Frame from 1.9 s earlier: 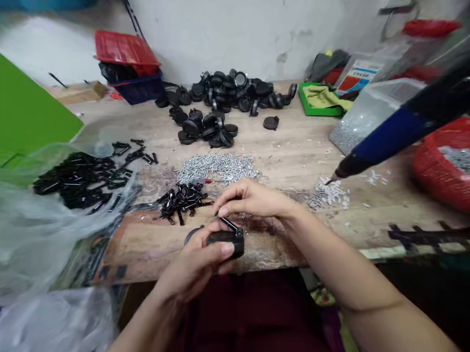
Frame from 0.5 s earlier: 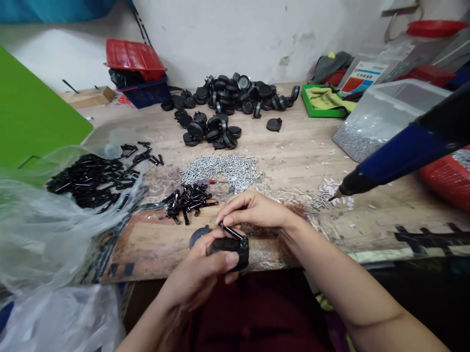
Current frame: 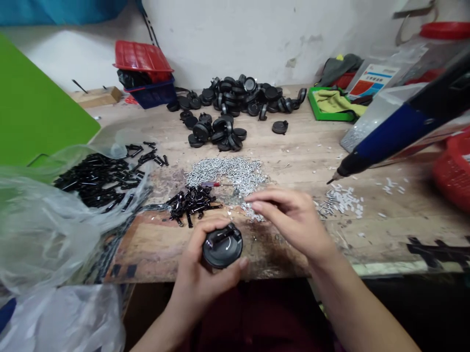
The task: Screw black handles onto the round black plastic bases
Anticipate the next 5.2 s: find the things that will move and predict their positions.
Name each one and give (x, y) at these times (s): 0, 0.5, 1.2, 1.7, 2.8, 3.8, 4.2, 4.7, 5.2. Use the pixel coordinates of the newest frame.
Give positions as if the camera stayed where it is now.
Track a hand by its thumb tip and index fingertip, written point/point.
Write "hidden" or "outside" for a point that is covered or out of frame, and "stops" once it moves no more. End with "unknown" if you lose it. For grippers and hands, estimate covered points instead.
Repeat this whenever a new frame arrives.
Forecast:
round black plastic base: (222, 247) (222, 257) (221, 265) (229, 261) (235, 259) (228, 275) (231, 281) (225, 258) (222, 252)
black handle: (222, 235) (230, 259) (230, 262) (230, 241) (243, 236) (233, 254) (237, 261) (224, 240) (220, 234)
left hand: (242, 258)/(228, 228) (237, 258)/(233, 239) (238, 266)/(232, 246) (239, 262)/(241, 253) (247, 265)/(246, 252) (236, 284)/(245, 265) (242, 297)/(251, 273) (235, 259)/(234, 246) (238, 251)/(230, 232)
right hand: (251, 205)/(244, 202) (248, 246)/(232, 231) (246, 252)/(230, 241) (235, 230)/(213, 220) (237, 224)/(230, 222) (223, 247)/(214, 252) (228, 253)/(218, 257) (241, 208)/(238, 206) (236, 239)/(238, 238)

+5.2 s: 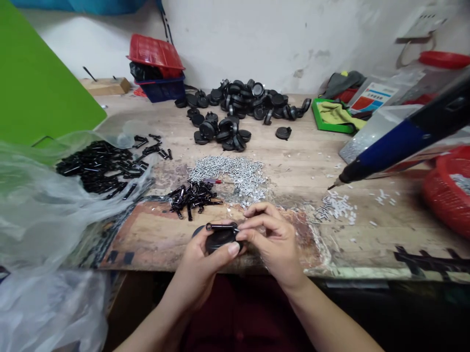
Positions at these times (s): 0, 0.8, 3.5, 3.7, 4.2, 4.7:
blue and black electric screwdriver: (400, 140) (400, 140) (395, 293) (394, 295) (386, 296) (380, 292)
round black plastic base: (222, 242) (240, 244) (244, 237) stops
black handle: (222, 226) (240, 230) (244, 224) stops
left hand: (238, 242)/(231, 225) (257, 249)/(248, 228) (258, 232)/(252, 230) (257, 233)/(251, 231) (259, 235)/(252, 234) (259, 236)/(253, 235)
right hand: (237, 231)/(239, 230) (251, 237)/(253, 231) (311, 256)/(373, 226) unknown

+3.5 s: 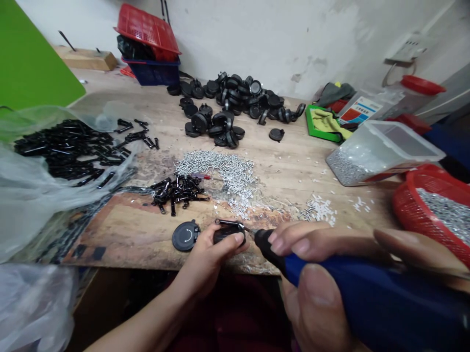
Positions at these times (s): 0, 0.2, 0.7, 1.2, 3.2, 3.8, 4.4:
blue and black electric screwdriver: (371, 301) (369, 304) (360, 303) (352, 297) (335, 195) stops
round black plastic base: (228, 236) (227, 235) (227, 237) (226, 236) (126, 221) (131, 217) (131, 217)
black handle: (229, 223) (228, 223) (229, 224) (229, 224) (131, 217) stops
left hand: (243, 232)/(237, 229) (242, 232)/(237, 230) (243, 235)/(237, 233) (244, 236)/(238, 234) (152, 216)/(119, 192) (206, 199)/(203, 203) (214, 195)/(212, 195)

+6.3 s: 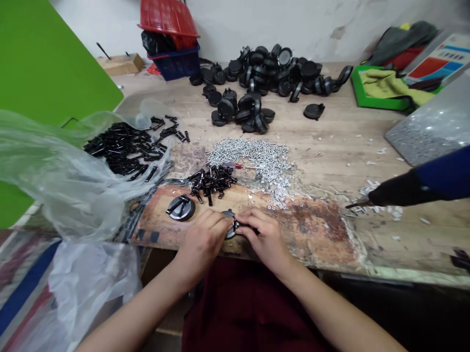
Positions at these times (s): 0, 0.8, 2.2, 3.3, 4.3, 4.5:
round black plastic base: (228, 225) (228, 224) (252, 225) (281, 201) (288, 207) (288, 207)
black handle: (235, 224) (234, 224) (241, 215) (282, 210) (289, 226) (289, 226)
left hand: (230, 229)/(236, 225) (224, 233)/(235, 221) (241, 223)/(241, 208) (260, 173)/(258, 175) (277, 211)/(280, 210) (276, 213)/(283, 211)
right hand: (239, 227)/(232, 221) (237, 225)/(230, 222) (243, 244)/(252, 205) (290, 203)/(289, 187) (292, 214)/(292, 193) (293, 214)/(290, 194)

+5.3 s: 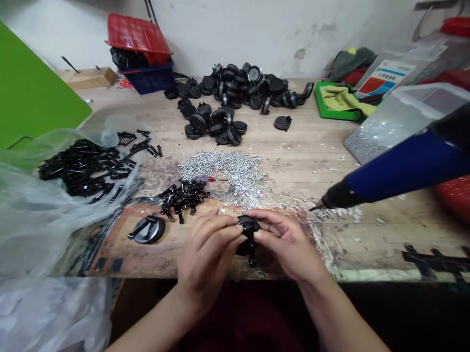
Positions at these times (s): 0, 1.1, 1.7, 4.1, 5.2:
round black plastic base: (247, 234) (198, 207) (199, 215) (239, 243) (238, 245)
black handle: (251, 249) (195, 199) (197, 203) (239, 229) (240, 230)
left hand: (237, 239)/(245, 231) (195, 204)/(199, 203) (194, 212)/(199, 201) (254, 242)/(247, 239) (255, 246)/(248, 245)
right hand: (252, 234)/(247, 214) (215, 170)/(216, 173) (202, 199)/(200, 203) unknown

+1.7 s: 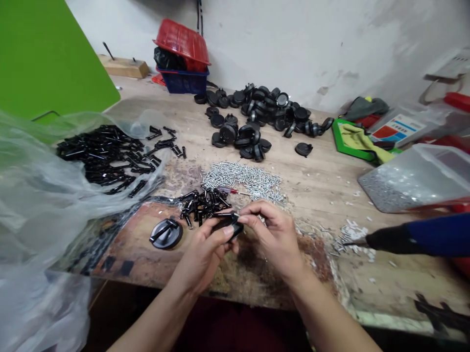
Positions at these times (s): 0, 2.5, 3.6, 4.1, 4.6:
blue and black electric screwdriver: (437, 236) hidden hidden outside outside
round black plastic base: (229, 229) (269, 268) (267, 270) (264, 272) (253, 276)
black handle: (226, 215) (269, 253) (269, 255) (266, 256) (256, 262)
left hand: (232, 227)/(234, 215) (292, 271)/(278, 264) (292, 275)/(280, 271) (290, 279)/(277, 270) (272, 289)/(263, 263)

